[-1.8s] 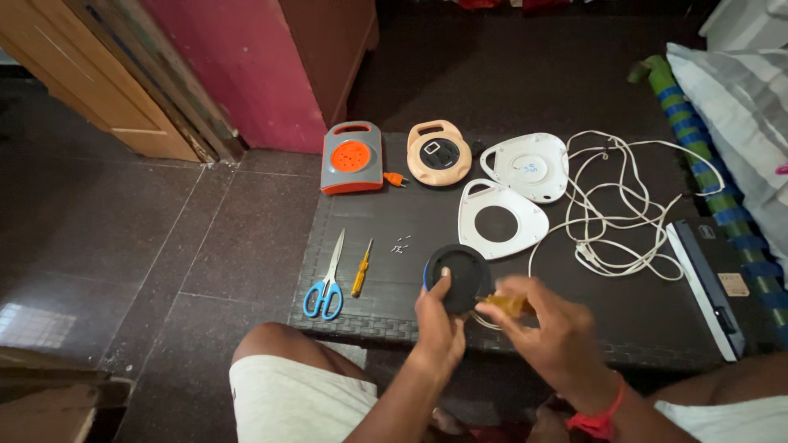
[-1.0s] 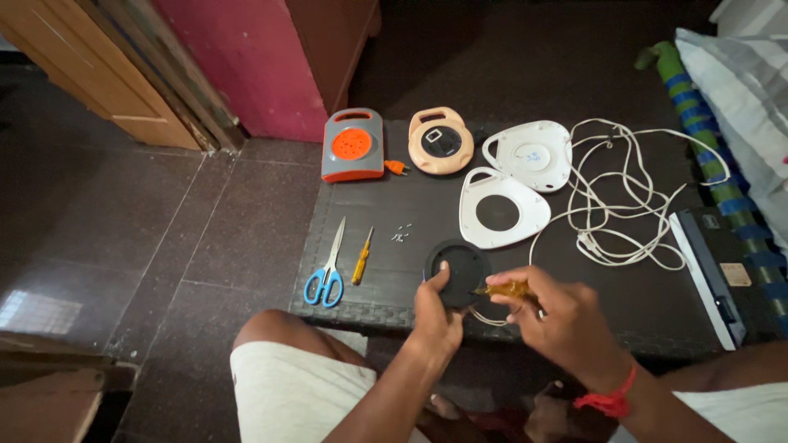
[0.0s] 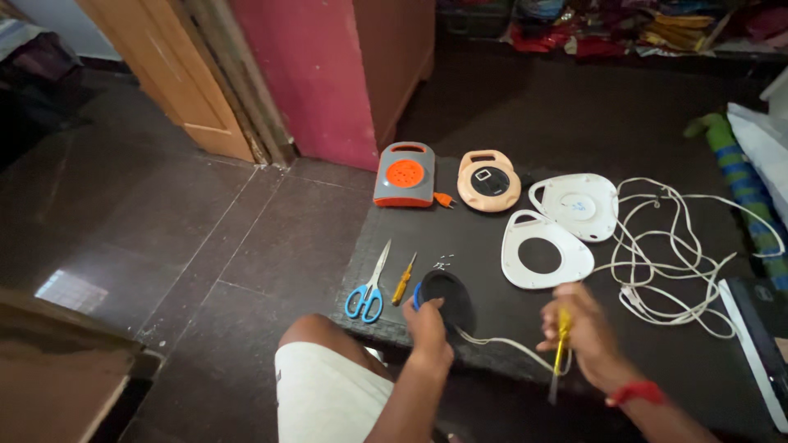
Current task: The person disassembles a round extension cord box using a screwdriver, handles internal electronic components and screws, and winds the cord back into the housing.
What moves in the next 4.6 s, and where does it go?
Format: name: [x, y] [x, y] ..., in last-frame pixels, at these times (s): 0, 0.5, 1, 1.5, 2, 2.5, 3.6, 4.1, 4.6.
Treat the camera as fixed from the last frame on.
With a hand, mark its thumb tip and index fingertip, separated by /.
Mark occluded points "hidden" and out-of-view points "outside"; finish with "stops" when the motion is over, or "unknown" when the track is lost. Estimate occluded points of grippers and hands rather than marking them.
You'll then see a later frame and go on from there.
round black and blue cord reel: [443, 299] [413, 313] [421, 316] [440, 313] [521, 321] [551, 353] stops
long yellow-handled screwdriver: [560, 345] [452, 263] [447, 264] [462, 249] [647, 313] [629, 336] [580, 341] [577, 340] [598, 319]
small metal screw: hidden hidden hidden hidden [593, 311] [584, 323] [545, 334] [542, 337] hidden
left hand: [438, 300]/[424, 290] [403, 324]/[397, 311] [409, 322]/[405, 313] [428, 314]/[430, 306] [506, 319]/[510, 306] [525, 336]/[534, 328] [535, 348]/[540, 329] [540, 347]/[542, 327] [513, 333]/[531, 337]
right hand: [563, 291]/[552, 298] [442, 272]/[449, 263] [437, 268]/[445, 264] [450, 254]/[458, 248] [599, 305]/[596, 303] [594, 325]/[593, 317] [558, 334]/[558, 331] [554, 336]/[554, 333] [578, 331]/[569, 300]

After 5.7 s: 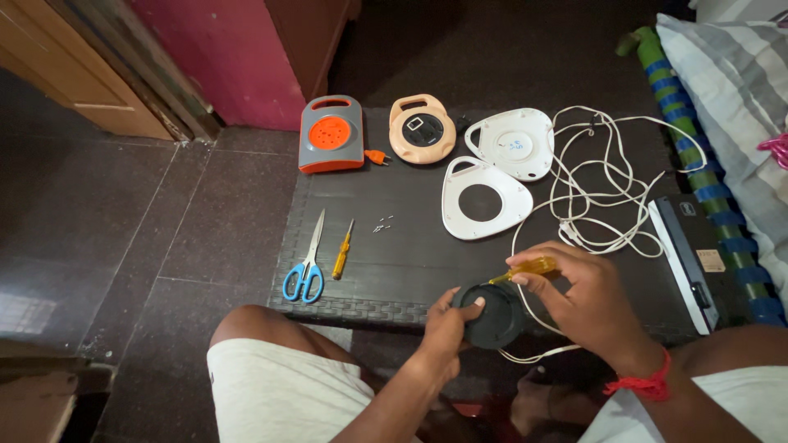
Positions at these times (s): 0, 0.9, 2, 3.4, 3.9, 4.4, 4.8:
round black and blue cord reel: [489, 315] [489, 316] [463, 298] stops
long yellow-handled screwdriver: [522, 269] [506, 276] [467, 268] [474, 263] [477, 262] [473, 263] [482, 259]
left hand: [482, 300]/[479, 289] [482, 302]/[480, 290] [452, 288]/[451, 280] stops
right hand: [517, 276]/[513, 260] [507, 285]/[493, 246] [468, 273]/[469, 253] [479, 261]/[465, 250] [461, 265]/[479, 250] [478, 265]/[461, 230] [472, 266]/[472, 250]

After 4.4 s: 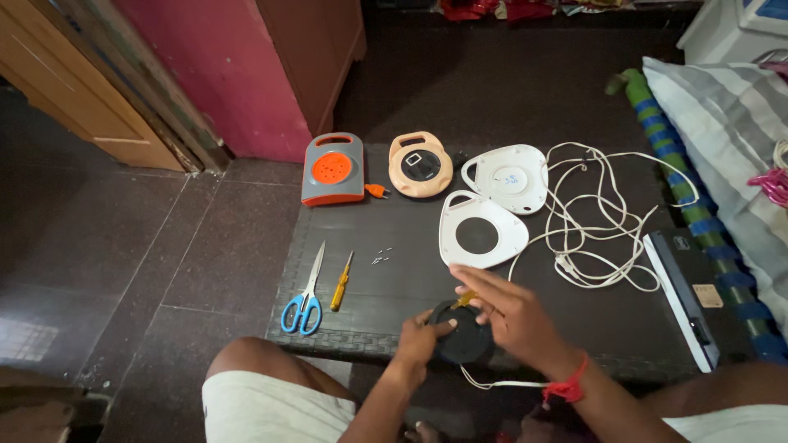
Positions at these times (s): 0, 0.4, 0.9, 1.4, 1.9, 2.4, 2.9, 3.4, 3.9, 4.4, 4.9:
round black and blue cord reel: [462, 332] [460, 332] [460, 333] [461, 331] [461, 330] [464, 332] [465, 332] [464, 331] [458, 318] [439, 298] [436, 302]
long yellow-handled screwdriver: [465, 299] [475, 294] [483, 298] [468, 300] [471, 294] [481, 291] [483, 290] [486, 288] [502, 286] [514, 276] [462, 268]
left hand: [452, 323]/[451, 311] [453, 324]/[454, 312] [452, 324]/[454, 313] [454, 323]/[452, 311] [455, 323]/[453, 309] [457, 323]/[450, 309] [462, 328]/[451, 311] [461, 325]/[448, 309] [448, 305]/[448, 293] [419, 306]/[421, 281] [416, 303]/[422, 290]
right hand: [470, 301]/[453, 267] [465, 301]/[466, 286] [465, 298]/[479, 286] [483, 301]/[460, 286] [462, 298]/[472, 291] [473, 294]/[473, 268] [474, 292]/[471, 287] [468, 287]/[481, 282] [499, 273]/[511, 278] [537, 283]/[537, 278] [483, 323]/[463, 303]

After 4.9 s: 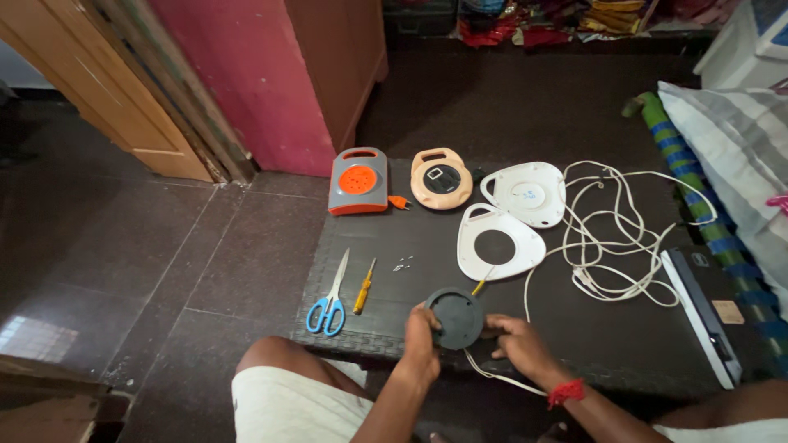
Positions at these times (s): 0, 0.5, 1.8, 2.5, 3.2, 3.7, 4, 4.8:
round black and blue cord reel: [453, 319] [484, 314] [533, 288] [571, 293] [540, 315] [512, 298] [515, 305] [496, 322]
long yellow-handled screwdriver: [480, 285] [481, 277] [423, 289] stops
white power cord: [614, 244] [614, 244] [614, 244] [683, 267] [652, 269] [626, 245] [628, 253] [638, 254]
left hand: [434, 320]/[440, 307] [460, 304]/[461, 292] [473, 321]/[472, 272] [567, 315]/[568, 278] [544, 336]/[521, 313] [527, 322]/[513, 290] [508, 315]/[495, 298] [505, 319]/[488, 297]
right hand: [500, 341]/[480, 321] [504, 321]/[510, 304] [553, 301]/[550, 298] [608, 317]/[600, 278] [624, 324]/[623, 325] [539, 316]/[531, 319] [543, 305]/[530, 308] [548, 305]/[542, 311]

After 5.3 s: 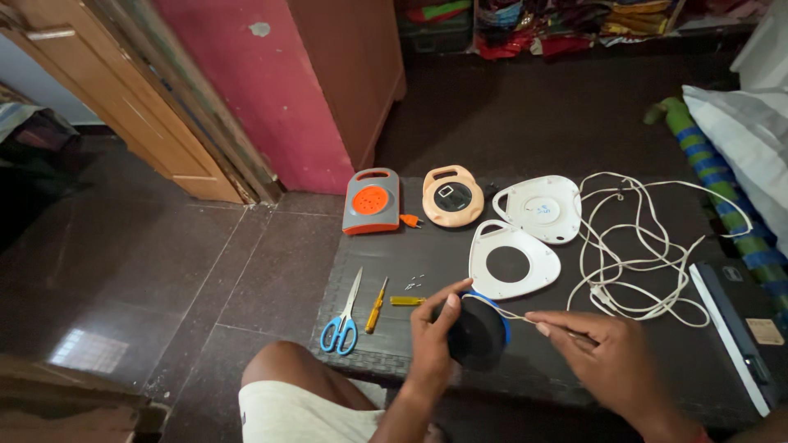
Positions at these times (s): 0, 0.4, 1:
round black and blue cord reel: [477, 331] [465, 326] [485, 313]
left hand: [455, 296]/[470, 286] [424, 301]/[451, 290] [448, 313]/[472, 296]
right hand: [541, 328]/[530, 312] [503, 347]/[492, 325] [487, 337]/[516, 282]

